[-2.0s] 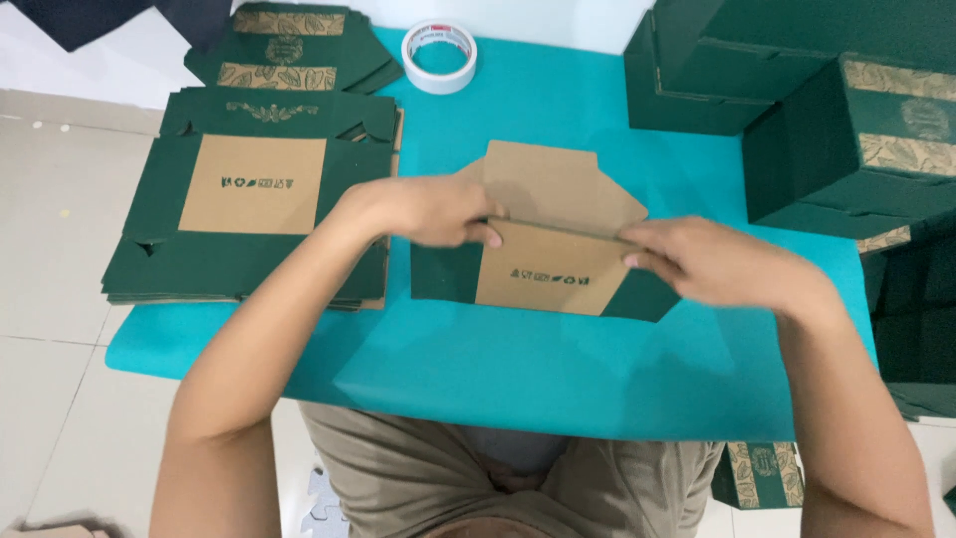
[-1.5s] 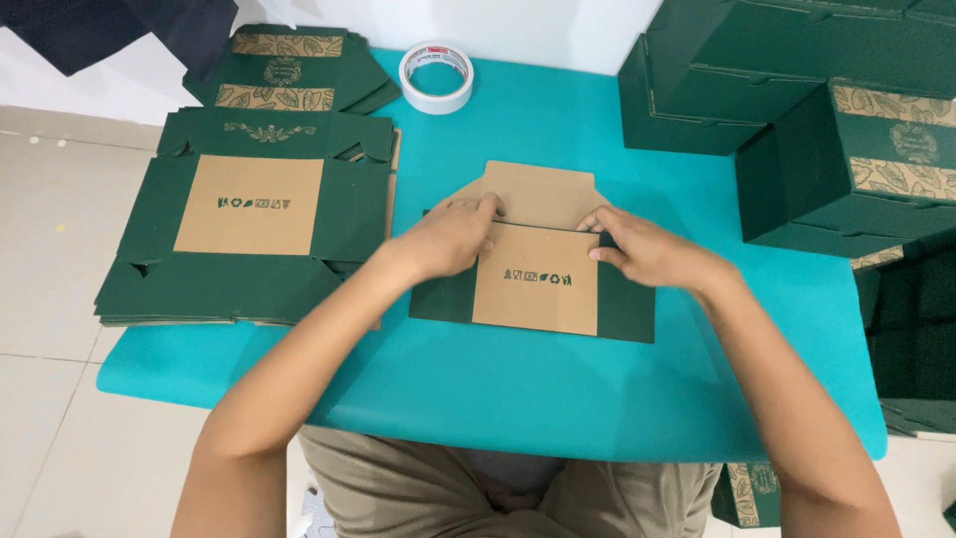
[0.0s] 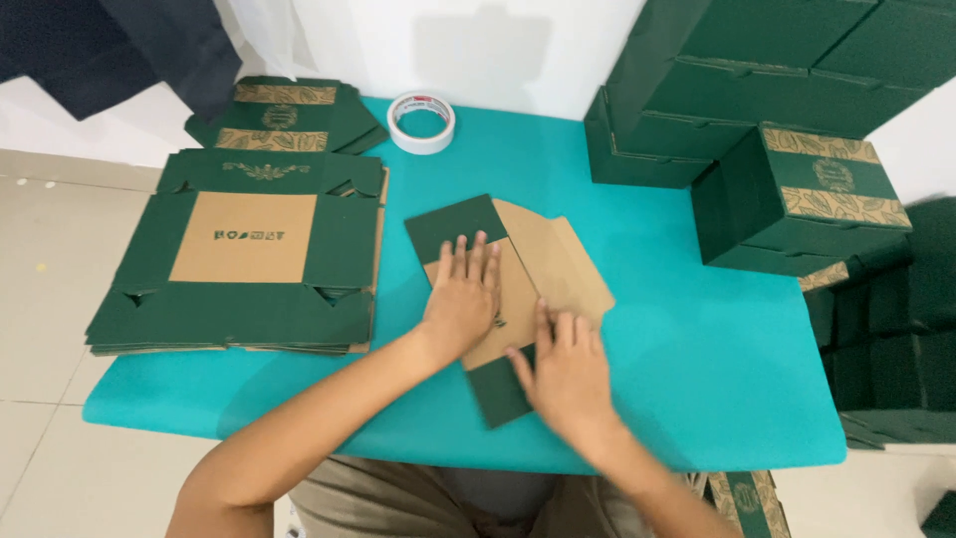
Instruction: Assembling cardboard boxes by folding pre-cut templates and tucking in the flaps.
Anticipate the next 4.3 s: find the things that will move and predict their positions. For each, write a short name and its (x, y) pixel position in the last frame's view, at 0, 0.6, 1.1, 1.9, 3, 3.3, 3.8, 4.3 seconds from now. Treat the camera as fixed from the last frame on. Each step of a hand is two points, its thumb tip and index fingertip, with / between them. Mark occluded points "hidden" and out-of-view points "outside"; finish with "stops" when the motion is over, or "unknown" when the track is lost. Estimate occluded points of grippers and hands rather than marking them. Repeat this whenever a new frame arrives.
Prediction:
green and brown cardboard box template: (505, 299) (507, 313) (505, 312) (500, 314) (513, 327) (525, 312) (499, 299) (500, 300)
left hand: (497, 289)/(494, 249) (518, 314)/(509, 256) (517, 313)/(508, 255) unknown
right hand: (507, 351)/(540, 303) (624, 314)/(625, 288) (589, 301)/(584, 249) (583, 341)/(569, 301) (602, 341)/(605, 316) (614, 331)/(609, 301) (625, 322)/(629, 296) (626, 381)/(615, 337)

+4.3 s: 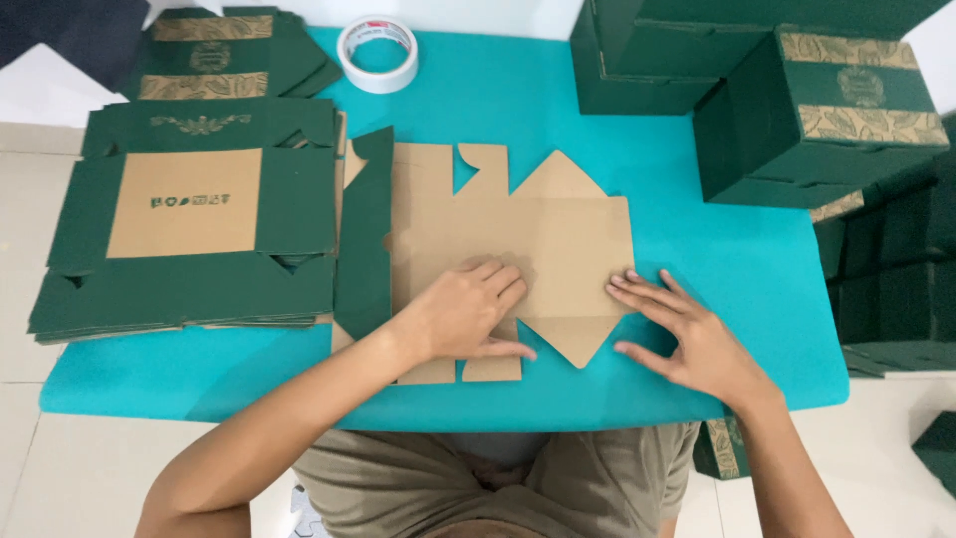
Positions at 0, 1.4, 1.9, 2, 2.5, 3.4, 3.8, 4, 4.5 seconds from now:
green and brown cardboard box template: (481, 257) (485, 257) (486, 257) (490, 258) (520, 252) (530, 244) (532, 245) (529, 244) (523, 245)
left hand: (533, 356)/(520, 285) (532, 330)/(546, 317) (512, 344)/(525, 312) (523, 388)/(529, 307) (504, 347)/(524, 308) (521, 281)/(528, 245) (517, 325)/(514, 279) (570, 381)/(536, 300) (552, 371)/(513, 293)
right hand: (619, 339)/(607, 293) (596, 342)/(579, 314) (606, 337)/(598, 319) (595, 337)/(602, 318) (624, 336)/(633, 310) (579, 336)/(564, 300) (580, 341)/(565, 303) (576, 346)/(564, 301) (581, 349)/(559, 302)

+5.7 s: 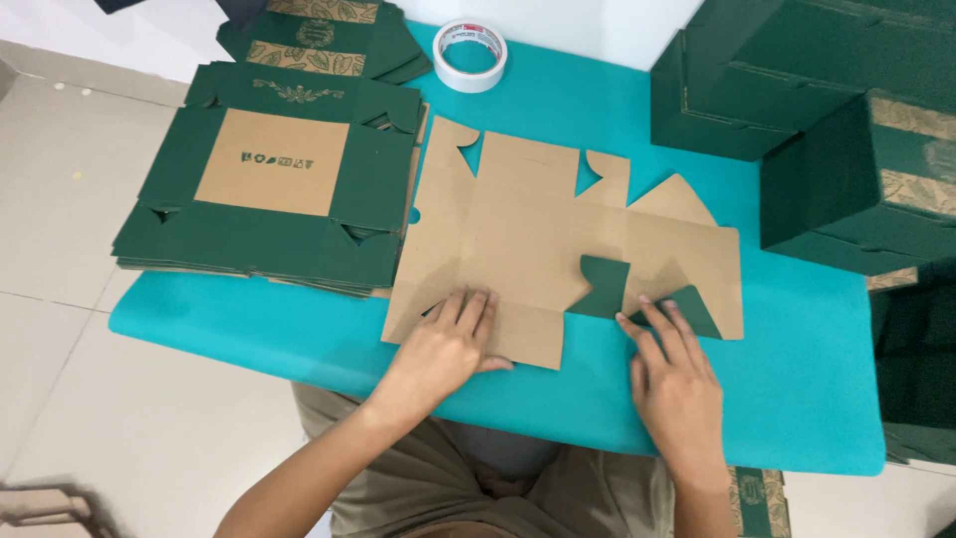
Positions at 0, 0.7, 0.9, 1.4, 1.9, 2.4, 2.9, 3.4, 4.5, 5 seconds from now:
green and brown cardboard box template: (571, 254) (562, 249) (569, 249) (566, 249) (574, 252) (576, 258) (577, 255) (581, 252) (583, 252) (590, 257)
left hand: (508, 363)/(486, 294) (488, 285)/(487, 238) (499, 294)/(508, 251) (552, 362)/(528, 294) (510, 364)/(486, 290) (421, 357)/(438, 298) (432, 275)/(425, 233) (448, 311)/(456, 265) (464, 313)/(406, 280) (473, 312)/(400, 268)
right hand: (642, 361)/(628, 318) (599, 359)/(570, 306) (597, 356)/(572, 306) (596, 357)/(571, 306) (592, 362)/(575, 311) (594, 364)/(579, 315) stops

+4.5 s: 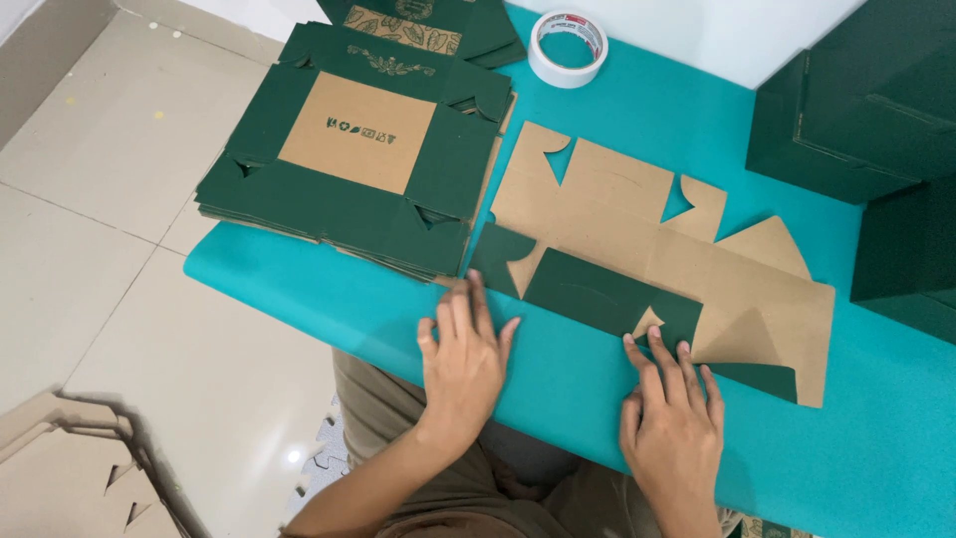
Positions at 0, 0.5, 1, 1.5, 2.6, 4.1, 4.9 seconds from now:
green and brown cardboard box template: (651, 273) (659, 281) (679, 280) (664, 275) (647, 296) (599, 254) (597, 247)
left hand: (514, 314)/(463, 271) (525, 315)/(462, 259) (529, 288)/(467, 222) (519, 224)/(533, 142) (570, 475)/(598, 454) (637, 399)/(672, 321) (642, 396)/(665, 343)
right hand: (644, 399)/(639, 345) (640, 395)/(637, 337) (726, 404)/(751, 370) (711, 418)/(728, 404) (715, 330)/(703, 290) (701, 423)/(728, 352) (751, 351)/(763, 338)

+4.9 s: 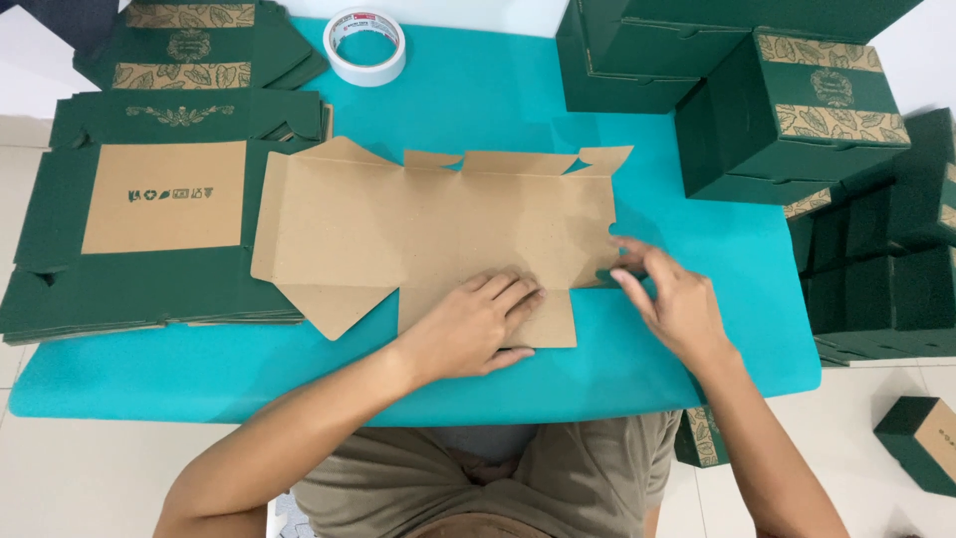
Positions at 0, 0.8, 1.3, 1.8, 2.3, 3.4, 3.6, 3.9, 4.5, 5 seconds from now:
left hand: (531, 354)/(537, 297) (531, 355)/(538, 298) (532, 354)/(539, 296) (532, 354)/(538, 298) (527, 356)/(529, 302) (511, 283)/(516, 254) (545, 329)/(541, 293) (521, 327)/(515, 283) (474, 359)/(470, 285) (446, 343)/(444, 314)
right hand: (611, 276)/(619, 260) (597, 274)/(602, 270) (590, 315)/(577, 292) (600, 315)/(581, 291) (621, 303)/(605, 293) (586, 319)/(569, 293) (582, 318)/(563, 296) (586, 319)/(564, 295) (584, 319)/(563, 300) (604, 324)/(586, 293)

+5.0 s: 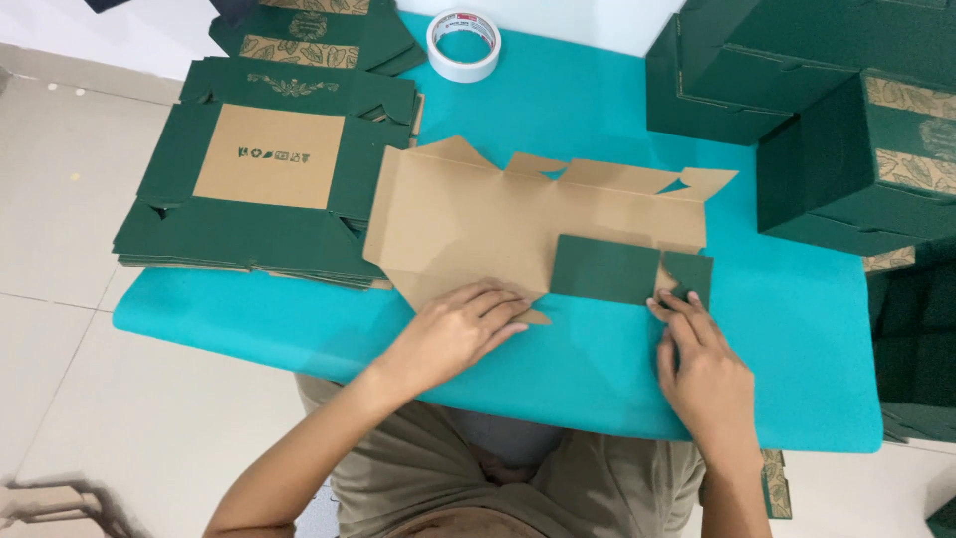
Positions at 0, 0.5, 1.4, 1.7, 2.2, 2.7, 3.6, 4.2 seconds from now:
left hand: (520, 325)/(521, 297) (516, 270)/(513, 222) (534, 322)/(530, 278) (505, 325)/(500, 271) (438, 279)/(438, 265) (449, 260)/(434, 232) (440, 310)/(436, 265) (405, 279)/(378, 229)
right hand: (672, 337)/(660, 303) (623, 320)/(627, 306) (587, 323)/(549, 291) (572, 333)/(545, 294) (534, 323)/(514, 287) (530, 319)/(498, 284) (534, 318)/(499, 285) (510, 318)/(476, 282)

